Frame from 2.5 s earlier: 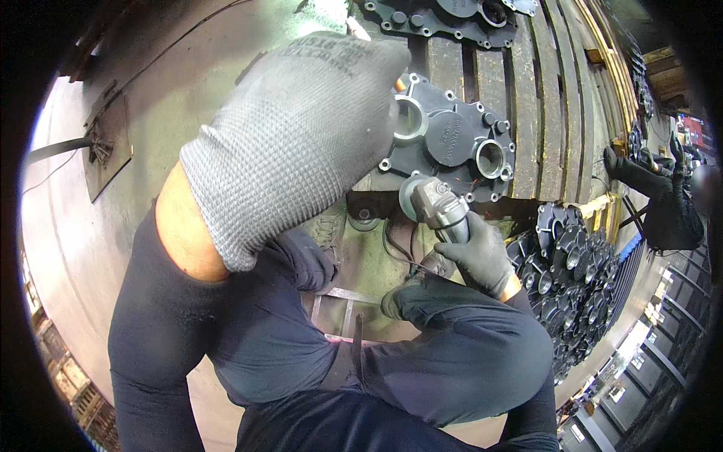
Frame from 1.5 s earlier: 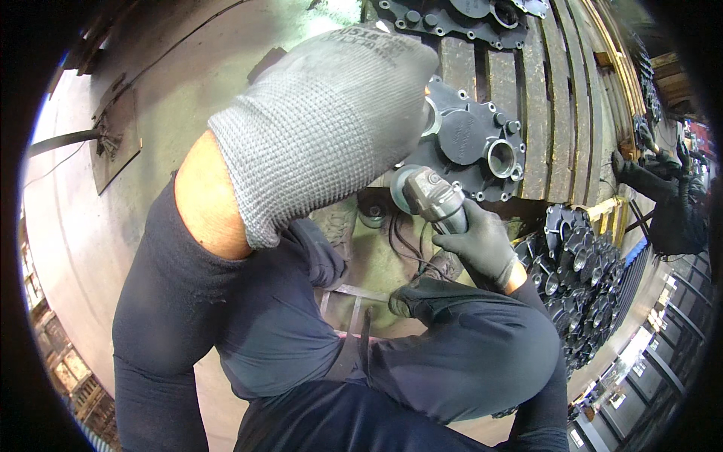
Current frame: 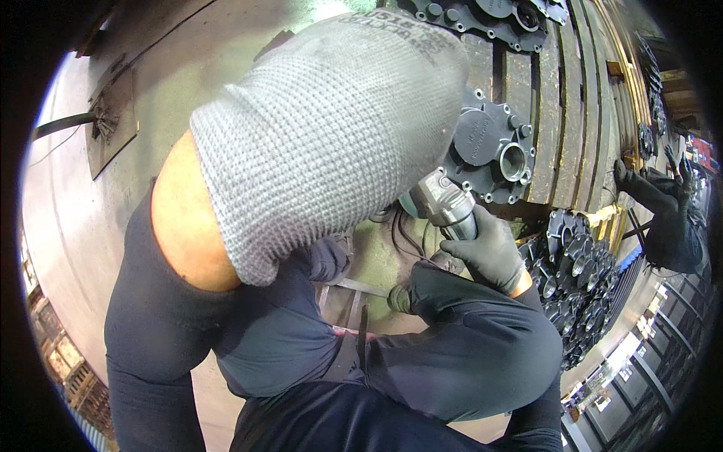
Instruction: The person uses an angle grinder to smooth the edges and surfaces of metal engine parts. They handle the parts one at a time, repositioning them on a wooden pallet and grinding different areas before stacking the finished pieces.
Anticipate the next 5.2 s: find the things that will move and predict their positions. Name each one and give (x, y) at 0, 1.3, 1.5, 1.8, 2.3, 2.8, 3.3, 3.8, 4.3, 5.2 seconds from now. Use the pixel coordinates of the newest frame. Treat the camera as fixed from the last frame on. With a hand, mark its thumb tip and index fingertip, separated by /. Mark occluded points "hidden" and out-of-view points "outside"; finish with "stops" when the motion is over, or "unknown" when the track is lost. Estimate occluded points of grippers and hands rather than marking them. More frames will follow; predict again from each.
angle grinder: (454, 215) (450, 206) (445, 206) (435, 187) (422, 185) (426, 188) (416, 198) (427, 180) (414, 201) (416, 178)
left hand: (459, 96)/(462, 67) (438, 103)/(450, 70) (433, 102)/(442, 73) (431, 55)/(429, 32) (442, 37)/(435, 19) (399, 71)/(406, 38) (402, 60)/(401, 32) (403, 75)/(410, 48) (399, 67)/(406, 42) (404, 64)/(408, 39)
right hand: (445, 245)/(458, 214) (439, 233)/(452, 202) (436, 237)/(450, 208) (423, 219)/(440, 185) (406, 210)/(423, 177) (405, 204)/(422, 174) (399, 217)/(410, 178) (402, 201)/(421, 173) (404, 230)/(411, 188) (401, 204)/(421, 175)

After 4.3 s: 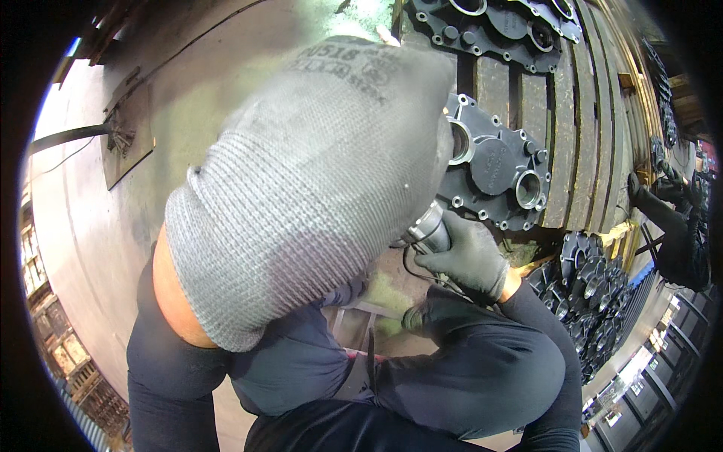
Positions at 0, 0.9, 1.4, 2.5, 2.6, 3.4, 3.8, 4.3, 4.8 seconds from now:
angle grinder: (430, 232) (433, 208) (438, 215) (486, 218) (496, 215) (572, 267) (575, 266) (597, 302) (530, 307)
cigarette: (387, 37) (383, 41) (392, 52) (409, 118) (415, 125) (514, 413) (467, 448) stops
left hand: (420, 119)/(427, 86) (426, 113)/(429, 81) (418, 120)/(420, 91) (431, 151)/(448, 113) (452, 201)/(476, 156) (542, 409)/(586, 363) (395, 118)/(373, 126) (397, 111)/(385, 118) (392, 128)/(383, 128)
right hand: (421, 260)/(428, 218) (419, 235)/(438, 205) (423, 241)/(438, 208) (471, 255)/(483, 223) (483, 253)/(494, 222) (558, 287)/(567, 266) (564, 288)/(574, 262) (583, 321)/(592, 300) (520, 319)/(524, 300)

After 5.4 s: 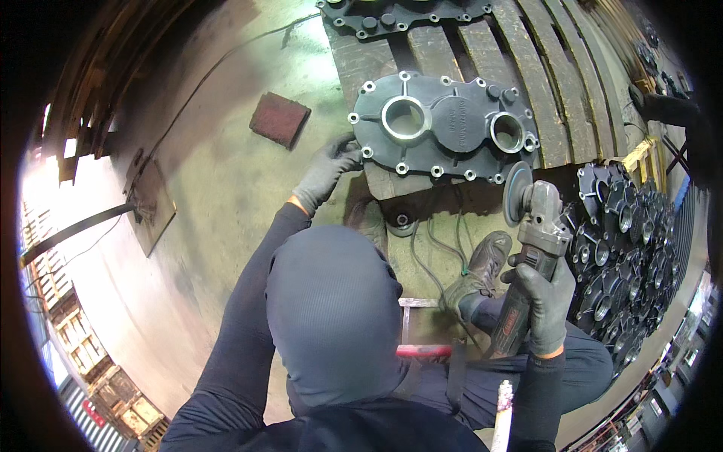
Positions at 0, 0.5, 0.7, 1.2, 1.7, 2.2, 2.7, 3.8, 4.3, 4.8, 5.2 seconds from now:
angle grinder: (537, 254) (538, 254) (534, 249) (508, 229) (464, 189) (518, 192) (555, 169) (537, 176) (549, 143) (561, 187) (535, 210)
left hand: (361, 152)/(358, 133) (362, 140)/(364, 141) (351, 156)/(355, 150) outside outside outside outside outside outside outside outside
right hand: (526, 264)/(529, 248) (529, 262)/(531, 244) (525, 261)/(529, 243) (490, 247)/(501, 226) (449, 215)/(474, 192) (498, 200)/(508, 189) (541, 156)/(546, 162) (550, 203)/(556, 166) (537, 153)/(547, 143) (551, 171)/(545, 165) (536, 191)/(521, 199)

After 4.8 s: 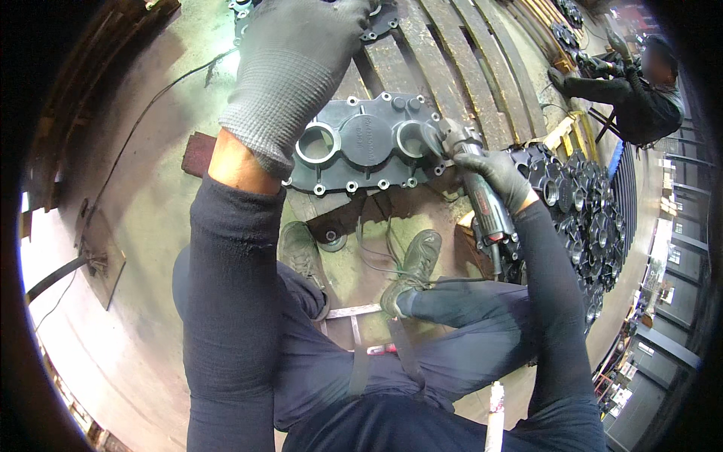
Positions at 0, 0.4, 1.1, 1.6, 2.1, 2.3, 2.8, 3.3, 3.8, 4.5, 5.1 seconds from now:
angle grinder: (476, 179) (450, 204) (441, 179) (475, 167) (389, 157) (380, 156) (364, 152) (334, 154) (340, 127) (375, 154) (373, 213)
cigarette: (495, 418) (495, 418) (495, 418) (495, 418) (487, 395) (478, 395) (482, 388) (140, 82) (163, 60) (193, 44) (210, 46)
left hand: outside/(366, 10) outside outside/(376, 4) outside outside outside outside (103, 138)/(120, 77) (126, 107)/(148, 68) (162, 102)/(192, 46) (172, 104)/(206, 44)
right hand: (462, 166)/(457, 162) (446, 188)/(436, 197) (446, 208)/(458, 166) (468, 190)/(483, 159) (363, 156)/(378, 149) (351, 141)/(364, 149) (336, 135)/(347, 145) (313, 170)/(335, 157) (338, 153)/(356, 120) (395, 167)/(390, 138) (360, 216)/(369, 207)

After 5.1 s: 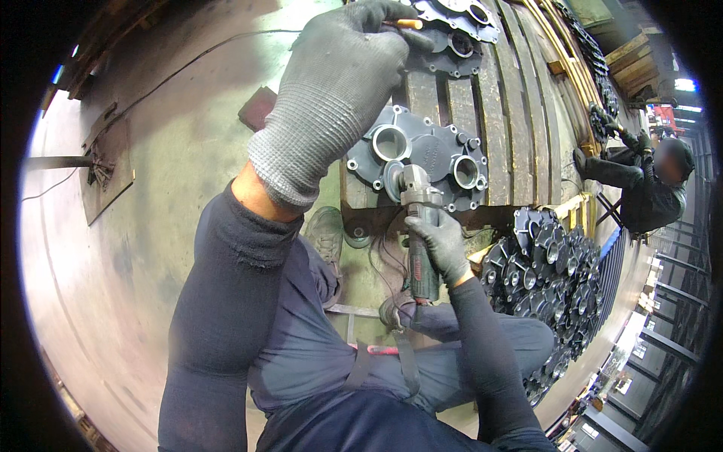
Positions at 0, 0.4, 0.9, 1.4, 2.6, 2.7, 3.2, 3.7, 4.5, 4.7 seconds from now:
angle grinder: (418, 220) (418, 215) (397, 219) (424, 213) (575, 261) (582, 265) (579, 262) (577, 262) (574, 257) (572, 256)
cigarette: (406, 24) (408, 26) (405, 26) (416, 35) (522, 387) (533, 406) (560, 382) stops
left hand: (398, 47)/(425, 25) (401, 51)/(428, 26) (396, 45)/(428, 31) (398, 57)/(423, 28) (536, 406)/(563, 383) (543, 414)/(570, 393) (460, 215)/(465, 184) (381, 198)/(394, 141) (401, 182)/(415, 160) (403, 183)/(416, 161)
right hand: (410, 219)/(413, 215) (410, 209)/(412, 208) (392, 213)/(392, 208) (413, 235)/(428, 213) (599, 246)/(576, 234) (605, 249)/(583, 237) (599, 248)/(579, 240) (593, 247)/(572, 246) (589, 245)/(570, 240) (585, 245)/(571, 238)

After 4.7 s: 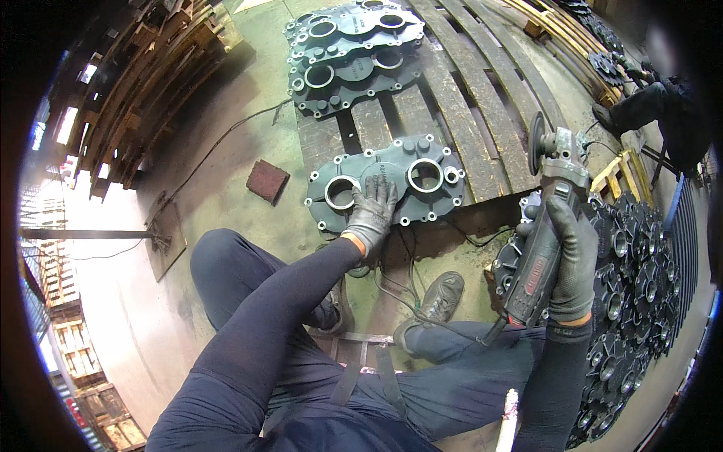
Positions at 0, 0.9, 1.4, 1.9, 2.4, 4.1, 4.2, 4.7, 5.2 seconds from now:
angle grinder: (549, 224) (524, 226) (500, 206) (495, 212) (516, 221) (538, 210) (543, 206) (533, 206) (527, 212)
gray metal gearbox cover: (384, 183) (385, 186) (385, 186) (385, 186) (381, 183) (399, 135) (402, 138) (394, 156) (389, 157)
left hand: (384, 207)/(392, 183) (345, 154)/(337, 150) (349, 162)/(346, 158) (343, 156)/(344, 155) (423, 204)/(428, 175) (439, 109)/(436, 104) (440, 110)/(437, 105) (418, 139)/(413, 131) (382, 197)/(382, 174)
right hand: (556, 199)/(547, 200) (518, 203)/(518, 201) (496, 191)/(497, 196) (490, 194)/(491, 199) (515, 192)/(510, 190) (540, 182)/(535, 188) (544, 180)/(541, 183) (536, 180)/(534, 183) (523, 188)/(522, 188)

